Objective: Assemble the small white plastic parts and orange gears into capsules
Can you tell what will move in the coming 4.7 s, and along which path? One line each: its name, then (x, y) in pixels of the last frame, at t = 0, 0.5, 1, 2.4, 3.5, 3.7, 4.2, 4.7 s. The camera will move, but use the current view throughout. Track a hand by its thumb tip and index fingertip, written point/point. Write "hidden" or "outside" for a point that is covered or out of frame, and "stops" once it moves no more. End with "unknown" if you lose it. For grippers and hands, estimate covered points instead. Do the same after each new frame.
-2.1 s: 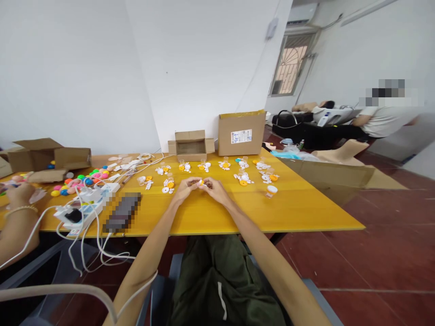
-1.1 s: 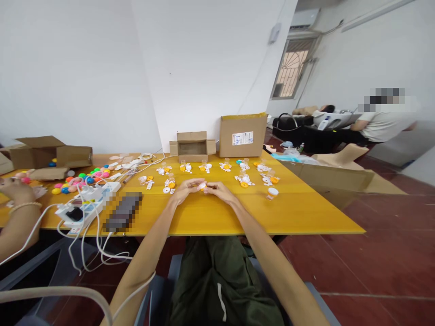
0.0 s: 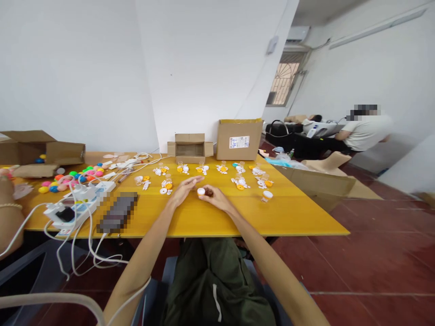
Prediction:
clear capsule with white lid: (201, 192) (240, 194) hidden (264, 197) stops
left hand: (198, 182)/(202, 178) (195, 177)/(196, 180) (195, 178)/(195, 181) (184, 178)/(186, 177) (185, 187)/(191, 183) stops
right hand: (197, 198)/(198, 194) (237, 198)/(238, 193) (247, 196)/(246, 192) (207, 192)/(209, 183) (207, 191)/(210, 185) stops

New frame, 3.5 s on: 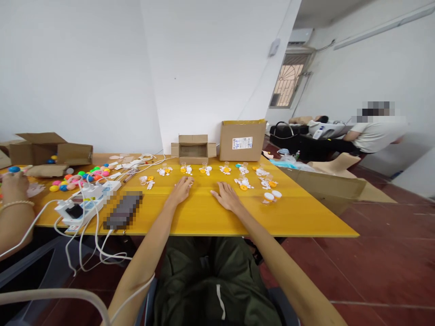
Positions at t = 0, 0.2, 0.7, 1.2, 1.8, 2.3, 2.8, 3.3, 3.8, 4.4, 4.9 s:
orange gear: (172, 186) (172, 186) (172, 186) (172, 186) (172, 186) (172, 186) (172, 186) (185, 188) hidden hidden hidden
left hand: (188, 187)/(195, 183) (191, 188)/(198, 185) (192, 188)/(199, 184) (192, 188)/(197, 184) (191, 187)/(197, 179) (178, 184)/(184, 176) (175, 184)/(182, 178) (171, 182)/(174, 180) (176, 184)/(178, 185) (179, 189)/(179, 187) (180, 186)/(178, 185)
right hand: (211, 191)/(213, 186) (211, 191)/(214, 186) (210, 191)/(213, 187) (211, 191)/(213, 187) (211, 192)/(210, 188) (199, 190)/(188, 185) (204, 192)/(198, 189) (189, 192)/(184, 192) (187, 197)/(183, 194) stops

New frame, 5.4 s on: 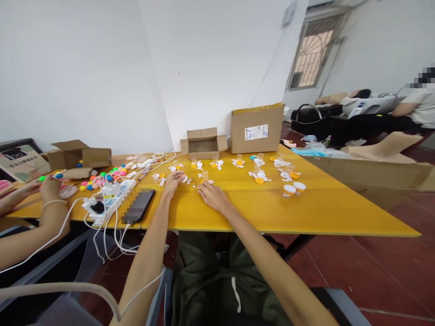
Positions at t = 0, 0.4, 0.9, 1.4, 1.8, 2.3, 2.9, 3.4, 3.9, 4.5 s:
left hand: (187, 177)/(182, 175) (184, 175)/(181, 171) (184, 175)/(182, 171) (190, 177)/(186, 174) (192, 178)/(190, 175) (190, 175)/(185, 176) (184, 176)/(180, 176) (197, 178)/(194, 175) (208, 178)/(209, 177) (212, 174)/(214, 177)
right hand: (199, 192)/(197, 191) (196, 191)/(193, 191) (185, 185)/(182, 179) (186, 181)/(182, 183) (190, 181)/(185, 184) (194, 184)/(188, 188) (221, 184)/(216, 185) stops

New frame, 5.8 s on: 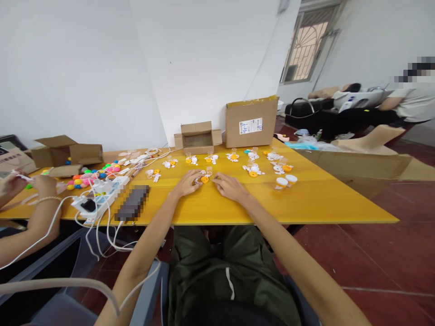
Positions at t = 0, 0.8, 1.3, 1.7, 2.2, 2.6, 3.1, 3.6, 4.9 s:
round white plastic lid: hidden hidden hidden hidden (194, 177) (194, 177) (195, 177) (195, 178) (204, 180)
left hand: (201, 183)/(206, 177) (195, 184)/(200, 178) (191, 181)/(195, 179) (193, 180)/(194, 180) (195, 180)/(197, 177) (195, 180)/(197, 176) (192, 180)/(195, 176) (195, 179)/(196, 179) (204, 180)/(205, 177)
right hand: (215, 185)/(208, 184) (215, 183)/(208, 181) (211, 185)/(204, 182) (209, 183)/(207, 179) (201, 188)/(197, 181) (199, 186)/(195, 186) (206, 182)/(202, 184) (214, 178)/(205, 176) (219, 176)/(212, 176)

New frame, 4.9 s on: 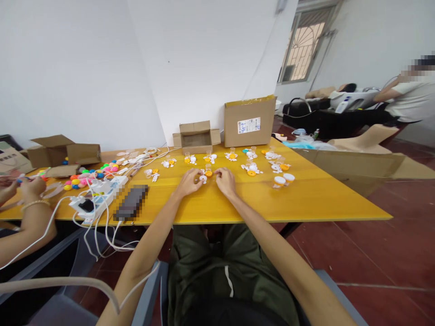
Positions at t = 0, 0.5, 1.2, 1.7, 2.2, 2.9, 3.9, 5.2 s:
right hand: (218, 176)/(211, 175) (217, 175)/(210, 176) (217, 176)/(210, 176) (217, 175)/(209, 175) (211, 176)/(204, 172) (206, 176)/(204, 173) (205, 178)/(199, 175) (209, 178)/(203, 175)

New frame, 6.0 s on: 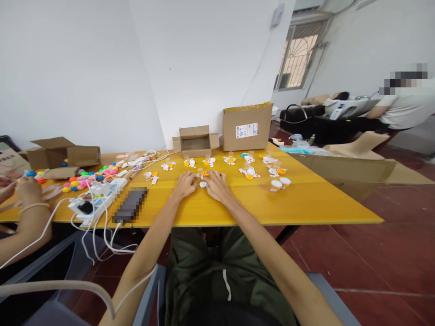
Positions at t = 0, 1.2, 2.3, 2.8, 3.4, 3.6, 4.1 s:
small white plastic disc: hidden (196, 175) (201, 177) (203, 182) stops
left hand: (195, 182)/(198, 181) (195, 184)/(195, 185) (204, 179)/(203, 181) (204, 186)/(206, 183) (205, 187)/(205, 186) stops
right hand: (207, 184)/(200, 181) (215, 178)/(209, 177) (203, 179)/(201, 182) (207, 183)/(203, 185) stops

